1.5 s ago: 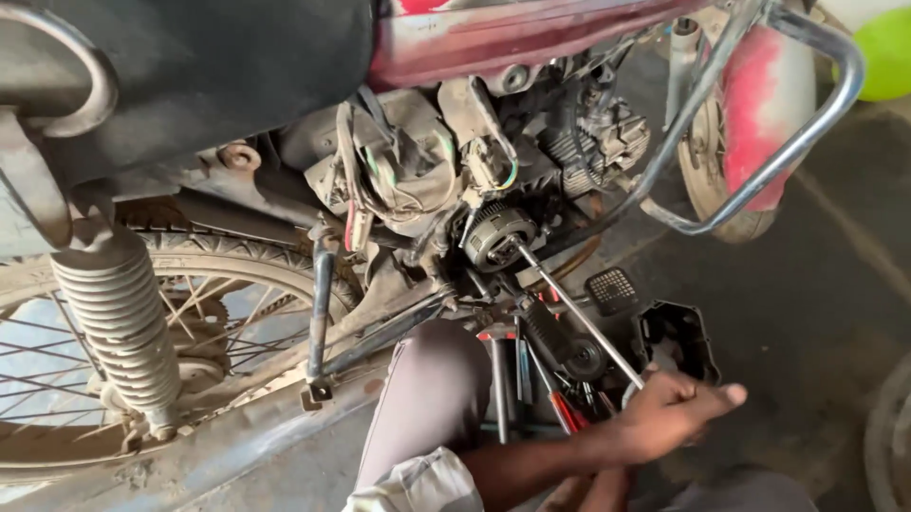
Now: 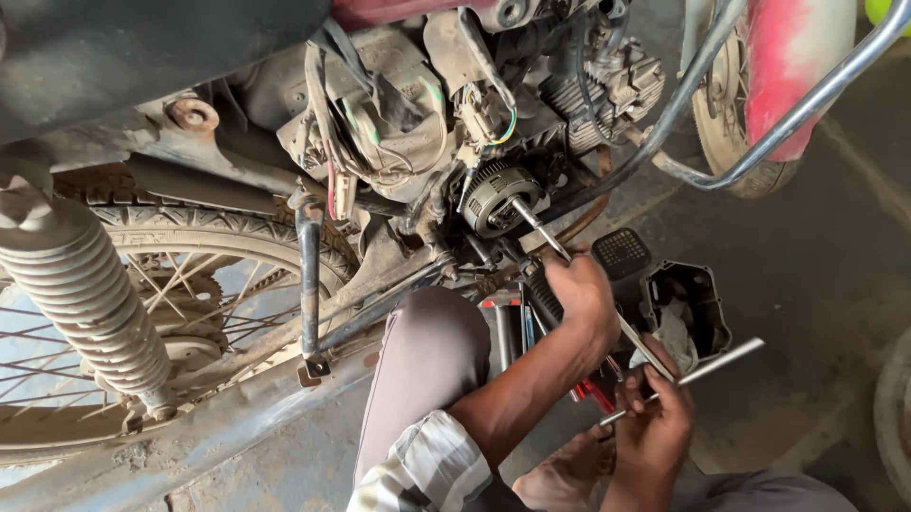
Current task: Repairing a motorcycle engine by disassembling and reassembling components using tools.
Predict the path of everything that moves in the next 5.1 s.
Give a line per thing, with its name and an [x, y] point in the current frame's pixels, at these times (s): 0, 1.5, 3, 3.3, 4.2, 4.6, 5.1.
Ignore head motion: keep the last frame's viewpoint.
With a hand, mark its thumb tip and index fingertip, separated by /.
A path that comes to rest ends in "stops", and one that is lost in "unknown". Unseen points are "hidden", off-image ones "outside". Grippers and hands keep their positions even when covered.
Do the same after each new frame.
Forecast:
steel T-handle socket wrench: [591, 296] [592, 296] [573, 302] [565, 299] [568, 314] [593, 315] [573, 305]
left hand: [588, 241]/[571, 246] [699, 270]/[692, 297] [727, 377]/[710, 359] [726, 390]/[694, 365] [769, 451]/[720, 458] [701, 326]/[702, 347] [688, 333]/[695, 351]
right hand: [656, 373]/[651, 342] [630, 371]/[631, 370] [639, 370]/[622, 353] [644, 372]/[624, 356] [580, 367]/[582, 351] [626, 384]/[629, 373] [616, 371]/[633, 366]

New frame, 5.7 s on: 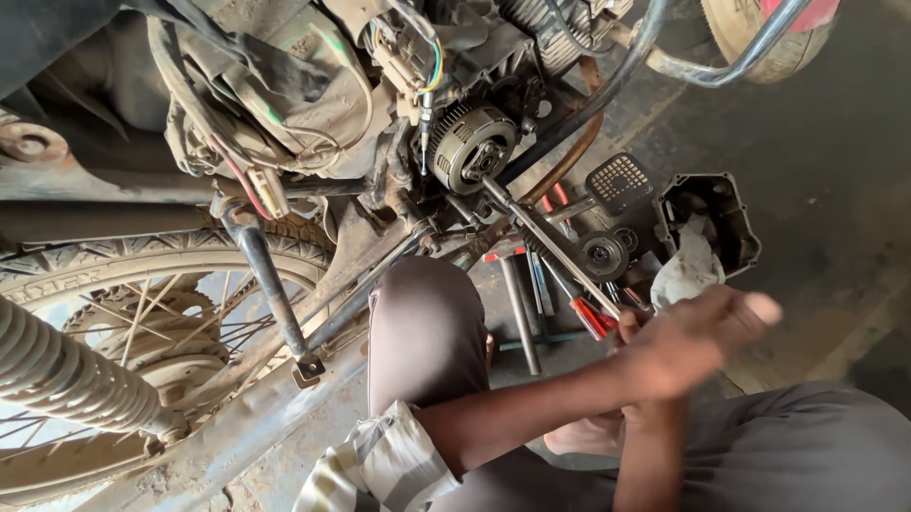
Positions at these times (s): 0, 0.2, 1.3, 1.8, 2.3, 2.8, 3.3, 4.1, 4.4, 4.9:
steel T-handle socket wrench: [564, 259] [563, 261] [562, 270] [575, 269] [554, 279] [551, 281] [549, 281] [546, 283] [556, 278] [562, 282]
left hand: [764, 315]/[736, 308] [757, 372]/[700, 293] [661, 279]/[693, 338] [590, 280]/[601, 292] [568, 272]/[591, 286] [577, 281]/[580, 292] [574, 262]/[576, 272] [572, 263]/[574, 275] [580, 262]/[583, 271] [582, 263]/[589, 271]
right hand: [621, 324]/[625, 323] [620, 326]/[614, 325] [617, 323]/[611, 325] [635, 334]/[627, 302] [612, 362]/[611, 355] [642, 394]/[650, 391] [645, 400]/[645, 385] [610, 421]/[594, 393] [635, 406]/[627, 376] [611, 427]/[594, 405]

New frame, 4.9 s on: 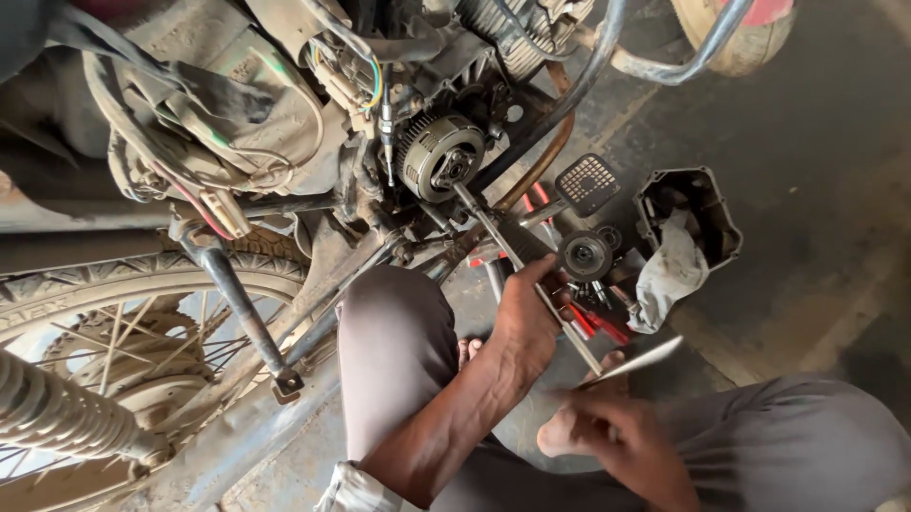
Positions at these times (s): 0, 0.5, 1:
left hand: [547, 258]/[555, 266] [548, 258]/[559, 266] [566, 264]/[563, 274]
right hand: [590, 419]/[571, 398] [623, 386]/[614, 364] [610, 384]/[627, 347]

